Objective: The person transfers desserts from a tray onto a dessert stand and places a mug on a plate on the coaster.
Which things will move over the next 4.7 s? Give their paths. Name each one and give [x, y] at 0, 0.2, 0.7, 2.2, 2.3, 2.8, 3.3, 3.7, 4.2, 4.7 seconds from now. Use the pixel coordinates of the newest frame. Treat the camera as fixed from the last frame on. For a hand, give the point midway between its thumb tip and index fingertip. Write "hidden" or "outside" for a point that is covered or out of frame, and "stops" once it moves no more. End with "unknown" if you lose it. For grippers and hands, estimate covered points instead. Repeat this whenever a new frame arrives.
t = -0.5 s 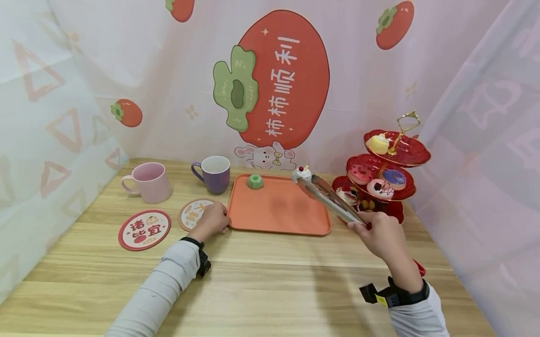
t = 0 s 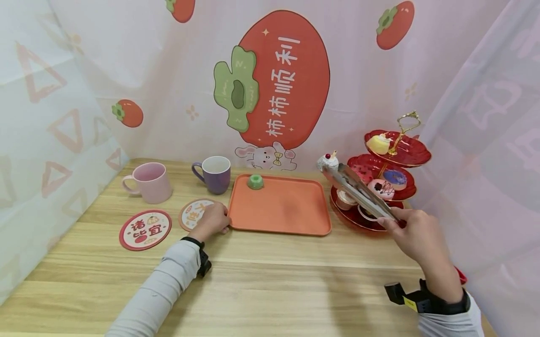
white cream cake with cherry: [329, 162] [340, 157] [362, 148] [420, 143] [419, 142] [416, 140] [409, 148] stops
metal tongs with red handle: [378, 208] [391, 205] [416, 200] [474, 191] [473, 188] [472, 180] [472, 181] [472, 183] [462, 190] [425, 197]
right hand: [381, 216] [394, 214] [421, 212] [484, 202] [483, 201] [478, 190] [476, 188] [480, 189] [468, 200] [430, 208]

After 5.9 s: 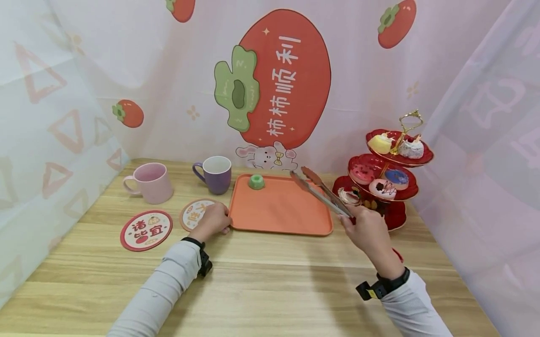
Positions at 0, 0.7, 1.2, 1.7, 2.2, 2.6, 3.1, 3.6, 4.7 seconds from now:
green ring-shaped cake: [256, 182] [256, 182] [256, 182] [256, 181] [257, 180] [259, 180] [264, 186] [277, 189] [318, 172]
metal tongs with red handle: [337, 208] [306, 213] [291, 203] [289, 202] [290, 203] [294, 204] [306, 212] [322, 220] [374, 219]
right hand: [337, 214] [301, 218] [289, 212] [287, 209] [287, 211] [290, 212] [303, 221] [320, 227] [377, 226]

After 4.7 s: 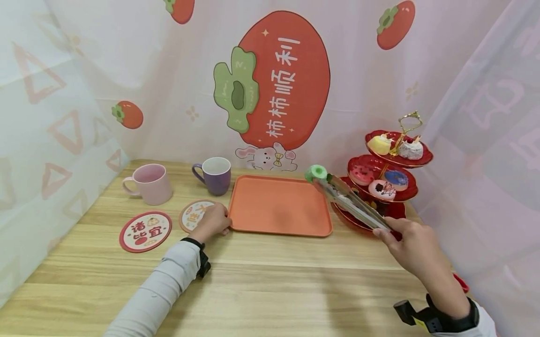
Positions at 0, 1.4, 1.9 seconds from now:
green ring-shaped cake: [317, 173] [397, 141] [411, 143]
metal tongs with red handle: [373, 220] [455, 198] [472, 196]
right hand: [377, 227] [464, 207] [480, 203]

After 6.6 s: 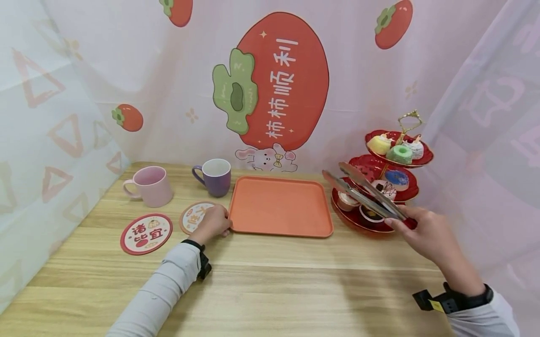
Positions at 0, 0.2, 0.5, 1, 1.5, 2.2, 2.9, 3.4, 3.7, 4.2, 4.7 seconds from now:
metal tongs with red handle: [381, 205] [368, 207] [347, 210] [325, 213] [311, 217] [305, 214] stops
right hand: [388, 217] [376, 219] [357, 223] [333, 224] [312, 225] [307, 227] [307, 227] [306, 219] [305, 221] [300, 239] [298, 262]

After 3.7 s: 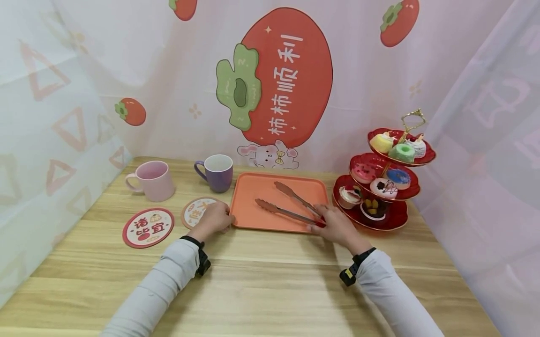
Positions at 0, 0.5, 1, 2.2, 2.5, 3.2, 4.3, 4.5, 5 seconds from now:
round coaster with orange lettering: [202, 213] [202, 213] [202, 213] [202, 213] [204, 213] [206, 216] [206, 215] [208, 216] [222, 222]
left hand: [227, 220] [228, 222] [228, 229] [193, 209] [191, 205] [186, 210] [183, 204] [185, 203] [200, 207]
right hand: [307, 218] [302, 235] [299, 259] [297, 283] [297, 283] [298, 282] [300, 274] stops

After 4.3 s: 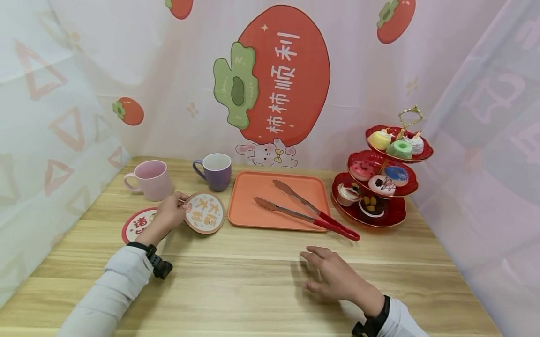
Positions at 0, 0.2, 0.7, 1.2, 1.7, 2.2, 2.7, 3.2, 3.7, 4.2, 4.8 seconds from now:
round coaster with orange lettering: [204, 213] [207, 214] [220, 220] [244, 234] [270, 249] [282, 256] [284, 257] [319, 249] [350, 238] [386, 231] [421, 240]
left hand: [182, 203] [184, 203] [199, 206] [225, 220] [249, 235] [258, 248] [260, 250] [250, 247] [227, 238] [211, 239] [204, 239]
right hand: [298, 272] [298, 269] [297, 268] [292, 264] [288, 252] [298, 250] [302, 250] [326, 241] [363, 231] [404, 227] [438, 237]

